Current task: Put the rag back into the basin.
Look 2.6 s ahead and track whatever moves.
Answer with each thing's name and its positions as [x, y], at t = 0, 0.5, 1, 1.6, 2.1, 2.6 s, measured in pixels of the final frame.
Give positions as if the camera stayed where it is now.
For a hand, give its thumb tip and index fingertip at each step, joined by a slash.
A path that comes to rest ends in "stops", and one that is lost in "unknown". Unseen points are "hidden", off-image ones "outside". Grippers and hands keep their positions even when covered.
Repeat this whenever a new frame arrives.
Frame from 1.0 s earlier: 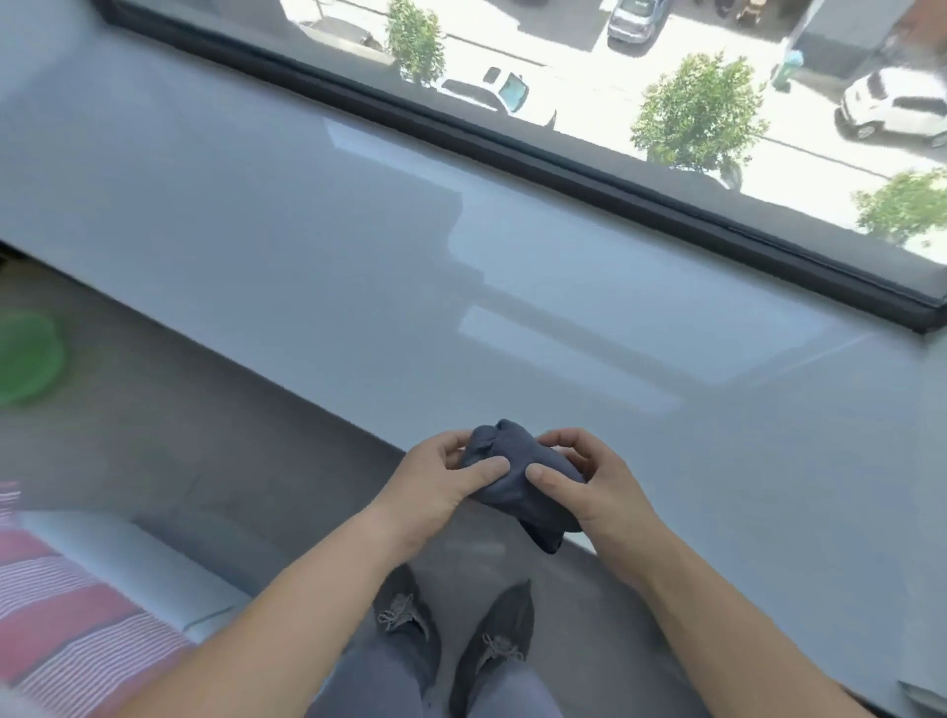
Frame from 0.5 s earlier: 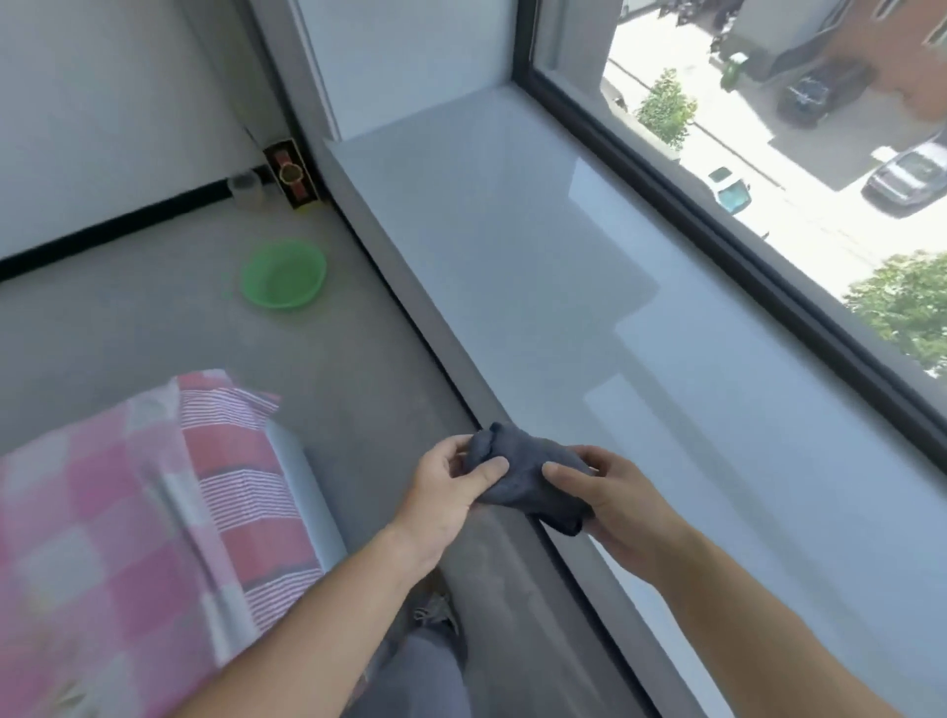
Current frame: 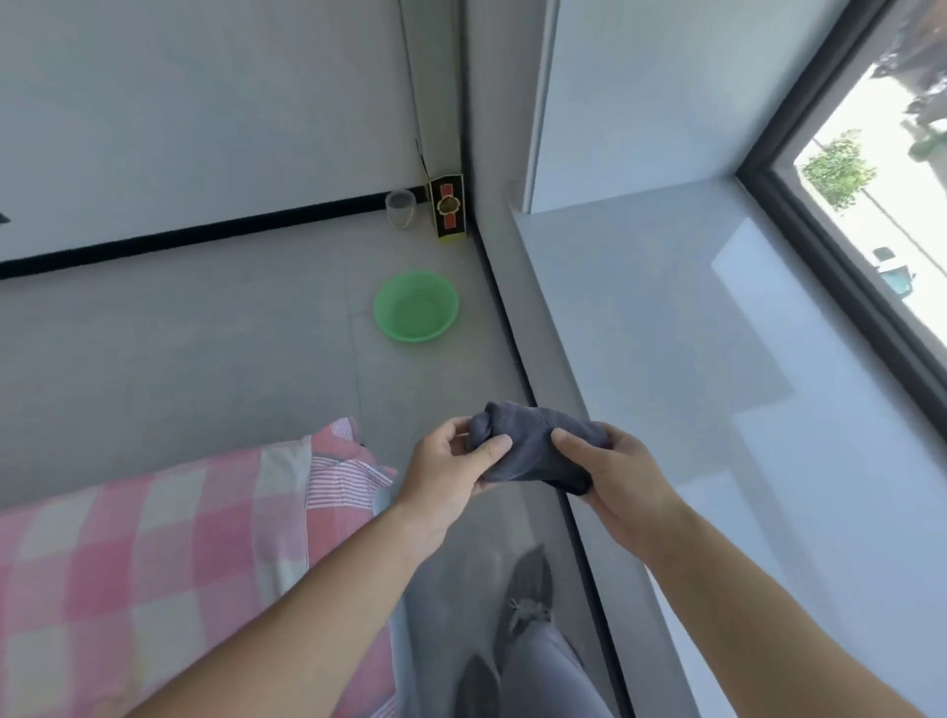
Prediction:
dark gray rag: [536, 446] [415, 214] [372, 142] [395, 153] [395, 248] [414, 307]
left hand: [505, 440]/[495, 425] [390, 217]/[388, 214] [352, 140]/[351, 146] [381, 142]/[380, 145] [383, 239]/[389, 238] [406, 301]/[409, 297]
right hand: [553, 438]/[556, 432] [425, 202]/[430, 204] [380, 132]/[387, 138] [404, 157]/[410, 161] [398, 255]/[405, 260] [418, 307]/[427, 317]

